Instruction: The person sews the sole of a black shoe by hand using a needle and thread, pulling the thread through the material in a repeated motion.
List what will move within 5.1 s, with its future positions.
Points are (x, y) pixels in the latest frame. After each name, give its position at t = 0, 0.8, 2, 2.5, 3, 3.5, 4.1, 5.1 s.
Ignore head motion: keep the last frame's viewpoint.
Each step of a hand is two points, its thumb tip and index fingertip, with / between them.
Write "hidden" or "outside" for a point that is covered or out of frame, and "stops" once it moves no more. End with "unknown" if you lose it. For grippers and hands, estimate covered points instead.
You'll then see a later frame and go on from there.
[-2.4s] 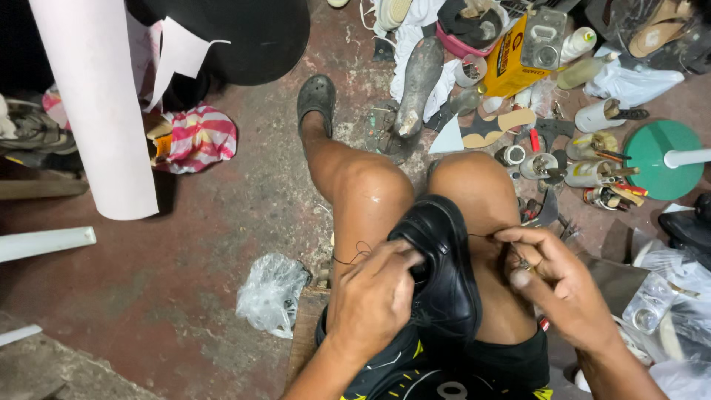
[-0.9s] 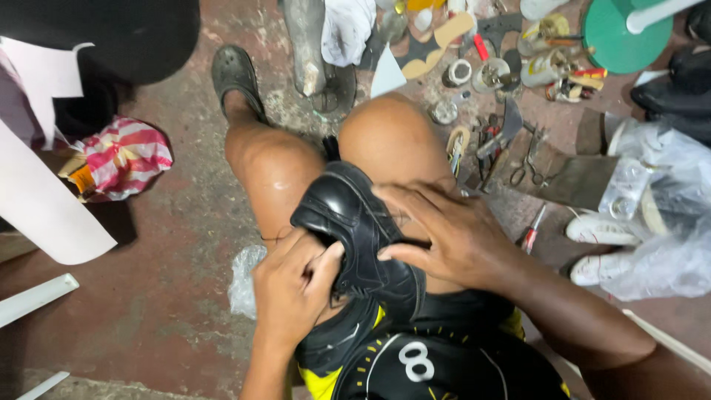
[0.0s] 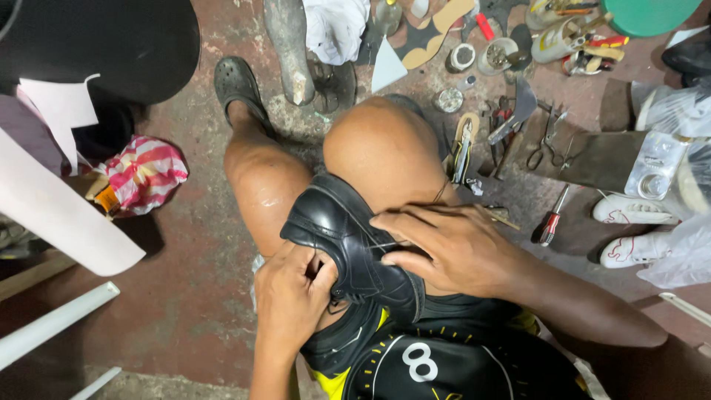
brass-handled stitching awl: (402, 244) (404, 225) (385, 241) (388, 222) (384, 232) (390, 223) (421, 206) (389, 219)
black sewing thread: (440, 193) (368, 193) (404, 203) (404, 203) hidden hidden (408, 232) hidden
left hand: (333, 256)/(323, 253) (334, 261)/(330, 248) (351, 256)/(338, 250) (356, 255)/(336, 264) (353, 254)/(338, 264) (319, 268)/(317, 271) (273, 282)/(276, 271) (324, 250)/(323, 255)
right hand: (391, 264)/(381, 223) (383, 231)/(390, 242) (399, 252)/(378, 232) (408, 253)/(379, 226) (391, 235)/(382, 230) (372, 242)/(380, 224) (546, 159)/(544, 127) (385, 235)/(379, 221)

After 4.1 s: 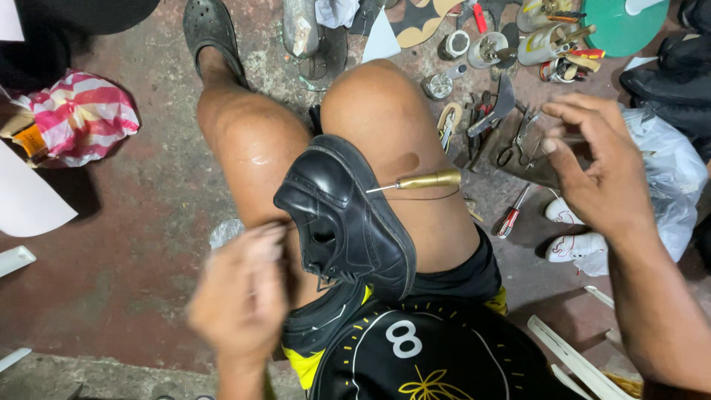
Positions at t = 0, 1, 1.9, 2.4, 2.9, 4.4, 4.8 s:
black leather shoe: (348, 214) (349, 214) (351, 213) (347, 196) (367, 206) (360, 209) (346, 214)
brass-handled stitching awl: (420, 181) (386, 192) (423, 175) (428, 197) (399, 204) (415, 184) (401, 201)
black sewing thread: (428, 198) hidden (387, 186) (414, 195) (385, 202) (395, 170) (426, 151)
left hand: (265, 243)/(271, 231) (320, 216)/(317, 221) (326, 218)/(321, 213) (404, 220)/(395, 205) (366, 205)/(362, 181) (299, 220)/(307, 215) (319, 219)/(305, 240)
right hand: (553, 145)/(555, 113) (393, 203)/(390, 187) (403, 186)/(449, 162) (425, 203)/(462, 181) (403, 213)/(405, 191) (412, 187)/(392, 154) (365, 231)/(362, 168)

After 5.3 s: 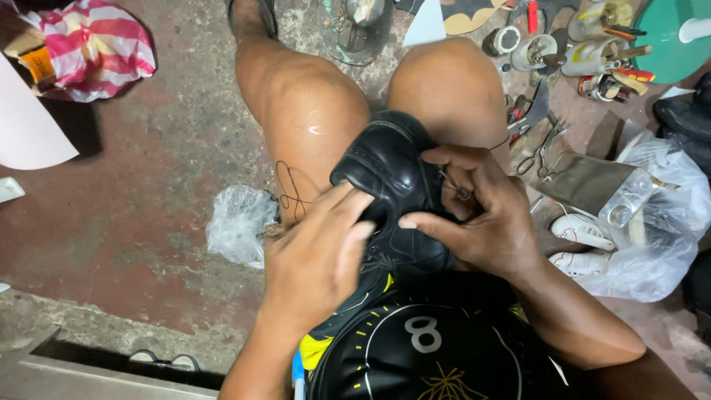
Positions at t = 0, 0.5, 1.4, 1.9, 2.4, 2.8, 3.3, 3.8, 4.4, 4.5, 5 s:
brass-handled stitching awl: (460, 191) (462, 190) (444, 193) (482, 213) (502, 185) (446, 190) (533, 113) (435, 182) (437, 171) (432, 178) (429, 183)
black sewing thread: (497, 144) (500, 144) (485, 149) (461, 159) (451, 183) (498, 132) (479, 134) stops
left hand: (362, 227)/(358, 202) (311, 214)/(288, 250) (361, 196)/(348, 206) (355, 202)/(335, 223) (360, 209)/(363, 176) (377, 208)/(382, 190) (400, 197)/(382, 187) (395, 200)/(382, 193) (399, 204)/(371, 213) (398, 205)/(374, 212) (397, 206)/(367, 228)
right hand: (405, 222)/(432, 154) (404, 215)/(433, 152) (398, 222)/(419, 151) (444, 256)/(456, 148) (464, 190)/(480, 189) (406, 184)/(418, 188) (552, 128)/(544, 122) (453, 199)/(441, 174) (454, 217)/(438, 174) (456, 200)/(435, 172) (434, 188)/(447, 182)

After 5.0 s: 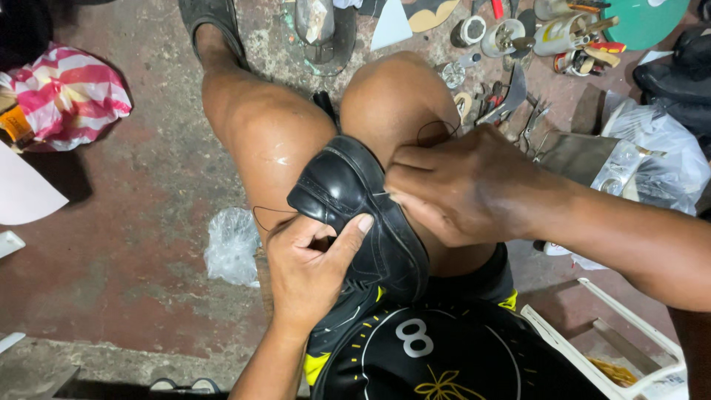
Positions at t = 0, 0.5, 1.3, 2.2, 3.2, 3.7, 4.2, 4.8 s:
black leather shoe: (362, 216) (363, 219) (370, 230) (367, 214) (364, 218) (385, 229) (385, 224) (381, 222)
brass-handled stitching awl: (391, 194) (409, 187) (425, 186) (394, 187) (477, 199) (412, 187) (420, 209) hidden
black sewing thread: (435, 131) (440, 121) (458, 135) (442, 126) (433, 160) (434, 129) (455, 136) (423, 152)
left hand: (366, 219)/(339, 244) (188, 262)/(206, 267) (270, 266)/(284, 267) (330, 215)/(325, 225) (429, 244)/(415, 223) (361, 219)/(351, 190) (406, 226)/(399, 129) (424, 229)/(367, 126)
right hand: (398, 198)/(408, 191) (398, 195)/(410, 184) (410, 196)/(409, 188) (413, 199)/(411, 189) (450, 198)/(490, 183) (411, 211)/(417, 180) (398, 221)/(402, 207) (563, 110)/(553, 78)

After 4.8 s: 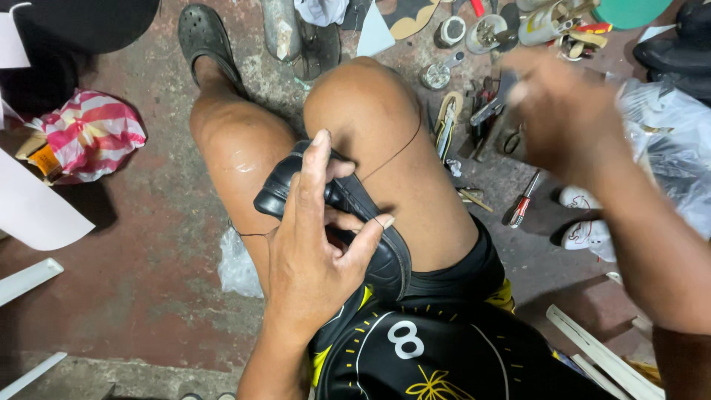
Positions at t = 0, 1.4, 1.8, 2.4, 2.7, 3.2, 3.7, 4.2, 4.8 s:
black leather shoe: (342, 217) (340, 221) (336, 220) (328, 229) (333, 224) (342, 220) (338, 220) (326, 226) (343, 221)
brass-handled stitching awl: hidden (394, 197) (389, 199) (377, 203) (376, 196) (382, 195) (431, 182) (349, 203) (466, 135)
black sewing thread: (394, 153) (410, 146) (402, 153) (422, 149) (408, 144) (426, 139) (378, 195) (393, 140) (409, 171)
left hand: (389, 221)/(316, 130) (281, 246)/(270, 249) (271, 260)/(281, 265) (191, 273)/(192, 299) (281, 258)/(282, 246) (309, 224)/(302, 245) (307, 235)/(302, 212) (316, 236)/(314, 234) (332, 211)/(326, 203)
right hand: (527, 100)/(509, 71) (357, 236)/(364, 169) (350, 236)/(356, 170) (340, 240)/(343, 173) (342, 238)/(345, 146) (370, 238)/(369, 167) (391, 201)/(405, 200) (317, 203)/(339, 205) (477, 144)/(459, 148)

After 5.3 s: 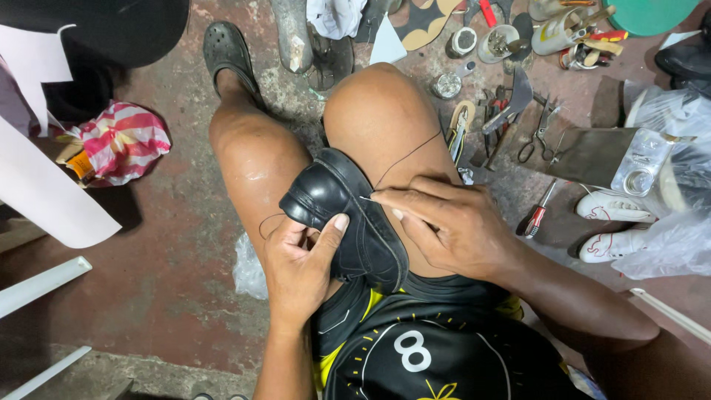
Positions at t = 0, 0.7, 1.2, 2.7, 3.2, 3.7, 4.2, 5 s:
brass-handled stitching awl: (375, 201) (379, 190) (359, 201) (397, 189) (373, 202) (371, 195) (383, 197) (363, 202)
black sewing thread: (407, 156) (407, 156) (407, 156) hidden (263, 243) (268, 231) (280, 244) (238, 245)
left hand: (343, 220)/(339, 214) (349, 220)/(339, 227) (343, 223)/(335, 237) (284, 252)/(289, 258) (317, 224)/(321, 227) (324, 229)/(324, 232) (303, 264)/(295, 258) (315, 224)/(312, 228)
right hand: (402, 214)/(379, 193) (407, 231)/(377, 193) (386, 206)/(379, 201) (386, 198)/(388, 187) (385, 214)/(384, 200) (392, 210)/(381, 196) (390, 208)/(383, 193) (379, 212)/(377, 204)

